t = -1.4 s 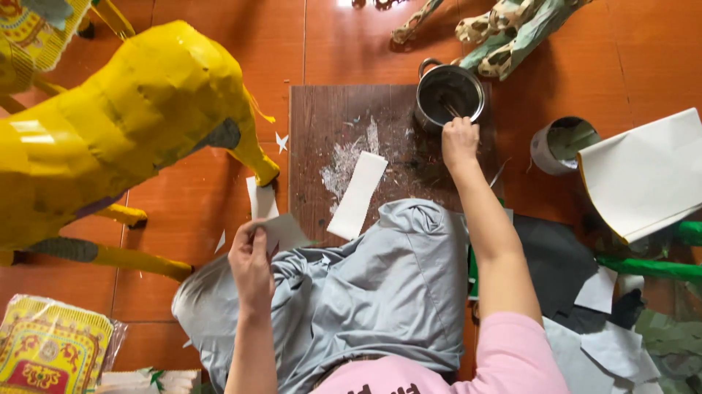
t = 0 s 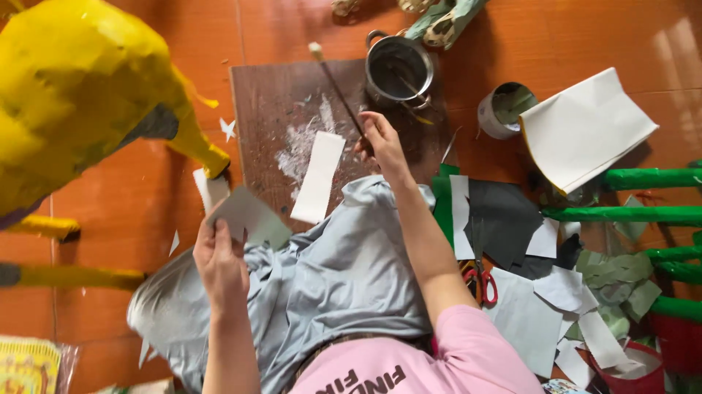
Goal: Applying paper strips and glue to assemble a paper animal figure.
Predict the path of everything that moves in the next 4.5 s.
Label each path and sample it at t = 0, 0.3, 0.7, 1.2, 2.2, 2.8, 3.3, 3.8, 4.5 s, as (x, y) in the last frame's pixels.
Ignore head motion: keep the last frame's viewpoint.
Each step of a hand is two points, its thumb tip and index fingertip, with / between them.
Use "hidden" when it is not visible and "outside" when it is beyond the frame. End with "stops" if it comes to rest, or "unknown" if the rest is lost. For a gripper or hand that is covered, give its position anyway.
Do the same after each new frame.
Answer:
green paper cutout with white backing: (250, 217) (243, 218) (264, 222) (258, 221) (237, 216) (268, 210) (232, 186) (181, 125) (161, 105)
glue brush with dark handle: (341, 97) (307, 202) (301, 210) (300, 139) (408, 78) stops
left hand: (222, 221)/(227, 203) (215, 229)/(217, 209) (245, 247)/(230, 212) (241, 248)/(235, 214) (213, 232)/(226, 229) (236, 235)/(247, 217) (201, 218)/(202, 206) (144, 88)/(42, 24) (129, 65)/(39, 23)
right hand: (369, 123)/(360, 121) (344, 235)/(337, 223) (334, 249)/(322, 241) (288, 226)/(287, 226) (361, 188)/(351, 180) (280, 215)/(268, 214) (215, 169)/(208, 169) (169, 95)/(167, 92) (200, 104)/(202, 102)

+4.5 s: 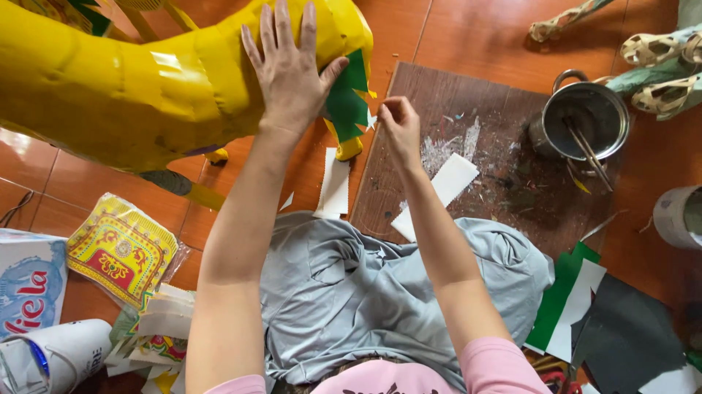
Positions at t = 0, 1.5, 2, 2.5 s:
left hand: (349, 59)/(306, 3) (341, 73)/(316, 13) unknown
right hand: (377, 108)/(379, 106) (360, 100)/(359, 65) (436, 124)/(434, 109) (597, 169)/(602, 163)

